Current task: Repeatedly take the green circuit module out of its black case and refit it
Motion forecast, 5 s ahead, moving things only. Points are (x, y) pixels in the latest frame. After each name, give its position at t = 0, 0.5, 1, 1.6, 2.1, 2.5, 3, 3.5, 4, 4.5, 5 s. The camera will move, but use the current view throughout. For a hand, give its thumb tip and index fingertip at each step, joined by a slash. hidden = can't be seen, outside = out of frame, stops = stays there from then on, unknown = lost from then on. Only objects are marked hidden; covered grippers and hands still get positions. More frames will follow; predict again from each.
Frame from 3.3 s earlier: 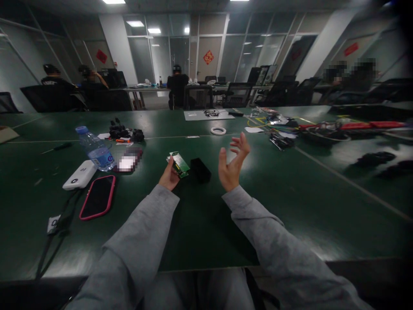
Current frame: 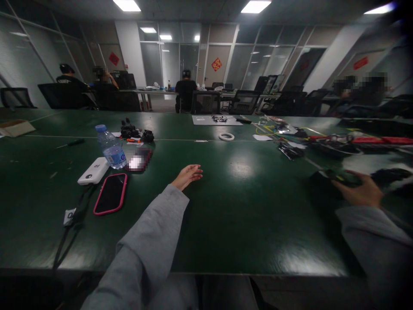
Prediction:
green circuit module: hidden (344, 180) (274, 177) (192, 174) (200, 173) (199, 174) (198, 169) stops
black case: (325, 183) (325, 183) (262, 181) (194, 179) (201, 177) (199, 178) (199, 175) (201, 169) stops
left hand: (198, 167)/(199, 166) (198, 168)/(199, 167) (198, 169)/(200, 167) (185, 161)/(188, 162) (195, 168)/(192, 163) (193, 167)/(192, 165) (190, 162)/(192, 161) (196, 164)/(200, 167) (201, 173)/(199, 165) (200, 170)/(196, 164) (199, 169)/(195, 163)

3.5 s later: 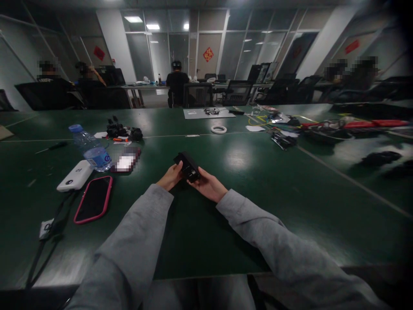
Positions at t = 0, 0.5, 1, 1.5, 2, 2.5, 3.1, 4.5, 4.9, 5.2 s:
left hand: (182, 161)/(189, 164) (188, 170)/(188, 162) (187, 168)/(185, 161) (187, 167)/(184, 160) (189, 171)/(185, 161) stops
right hand: (199, 169)/(195, 169) (200, 168)/(196, 168) (199, 166)/(192, 169) (193, 171)/(192, 172) (193, 173)/(192, 172) (194, 174)/(192, 172) (193, 174)/(191, 172) (193, 174)/(193, 172) (192, 175)/(192, 172) (189, 177)/(190, 173)

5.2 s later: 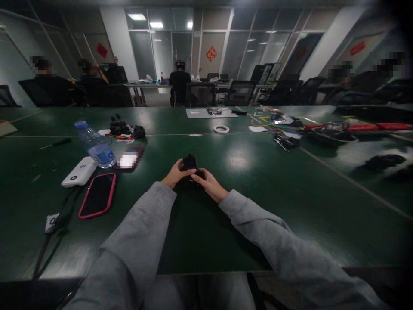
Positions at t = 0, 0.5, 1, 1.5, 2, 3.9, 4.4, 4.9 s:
left hand: (195, 171)/(190, 162) (194, 168)/(189, 161) (189, 162)/(188, 161) (184, 158)/(188, 160) (187, 159)/(189, 161) (194, 167)/(188, 160) (193, 169)/(177, 151) unknown
right hand: (193, 176)/(194, 171) (194, 174)/(193, 173) (194, 174)/(192, 173) (198, 169)/(194, 171) (197, 172)/(198, 167) unknown

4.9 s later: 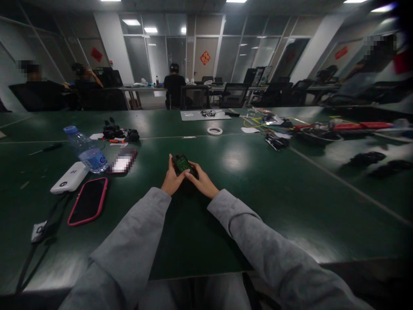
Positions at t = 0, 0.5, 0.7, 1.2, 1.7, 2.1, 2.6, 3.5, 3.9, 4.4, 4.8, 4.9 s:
green circuit module: (182, 164) (181, 165) (181, 165) (176, 167) (171, 169) (172, 170) (176, 171) (184, 164) stops
black case: (183, 165) (183, 166) (185, 165) (184, 169) (171, 170) (172, 171) (176, 173) (185, 167) stops
right hand: (187, 175)/(187, 162) (187, 175)/(187, 164) (188, 174)/(190, 162) (190, 177)/(186, 163) (184, 179)/(190, 159) (187, 173)/(188, 173) (181, 179)/(184, 172) (189, 171)/(191, 166) (190, 172)/(194, 163) (190, 173)/(196, 167) (191, 171)/(194, 167) (191, 171)/(192, 167)

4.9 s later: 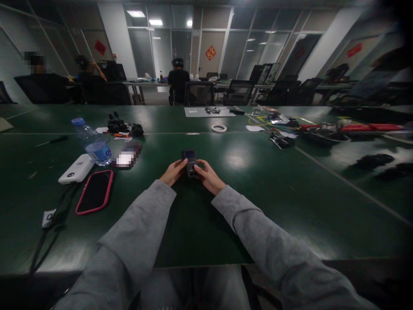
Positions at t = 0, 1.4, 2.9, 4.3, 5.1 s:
green circuit module: (191, 162) hidden (201, 163) hidden (188, 169)
left hand: (187, 160)/(189, 161) (189, 163)/(183, 159) (189, 161)/(189, 160) (179, 155)/(188, 162) (183, 157)/(187, 162)
right hand: (196, 166)/(197, 162) (188, 173)/(198, 158) (200, 170)/(203, 155) (185, 181)/(190, 162) (201, 162)/(206, 158)

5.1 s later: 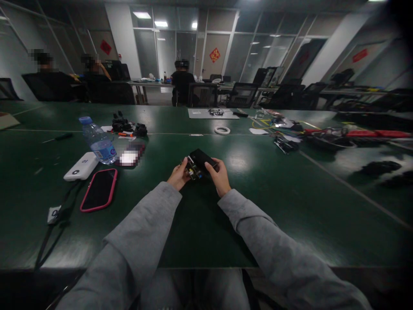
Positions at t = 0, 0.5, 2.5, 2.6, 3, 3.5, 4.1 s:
green circuit module: (192, 171) (190, 167) (183, 167) (183, 167) (185, 167) (193, 166) (216, 169)
black case: (202, 163) (204, 166) (317, 177) stops
left hand: (188, 158)/(191, 163) (183, 156)/(190, 160) (175, 156)/(187, 158) (174, 156)/(187, 158) (175, 156)/(189, 158) (176, 154)/(190, 157) (184, 156)/(196, 158)
right hand: (206, 164)/(210, 159) (214, 160)/(212, 166) (296, 171)/(317, 163) (296, 171)/(317, 163) (199, 180)/(199, 168) (195, 174)/(198, 160) (214, 163)/(212, 164)

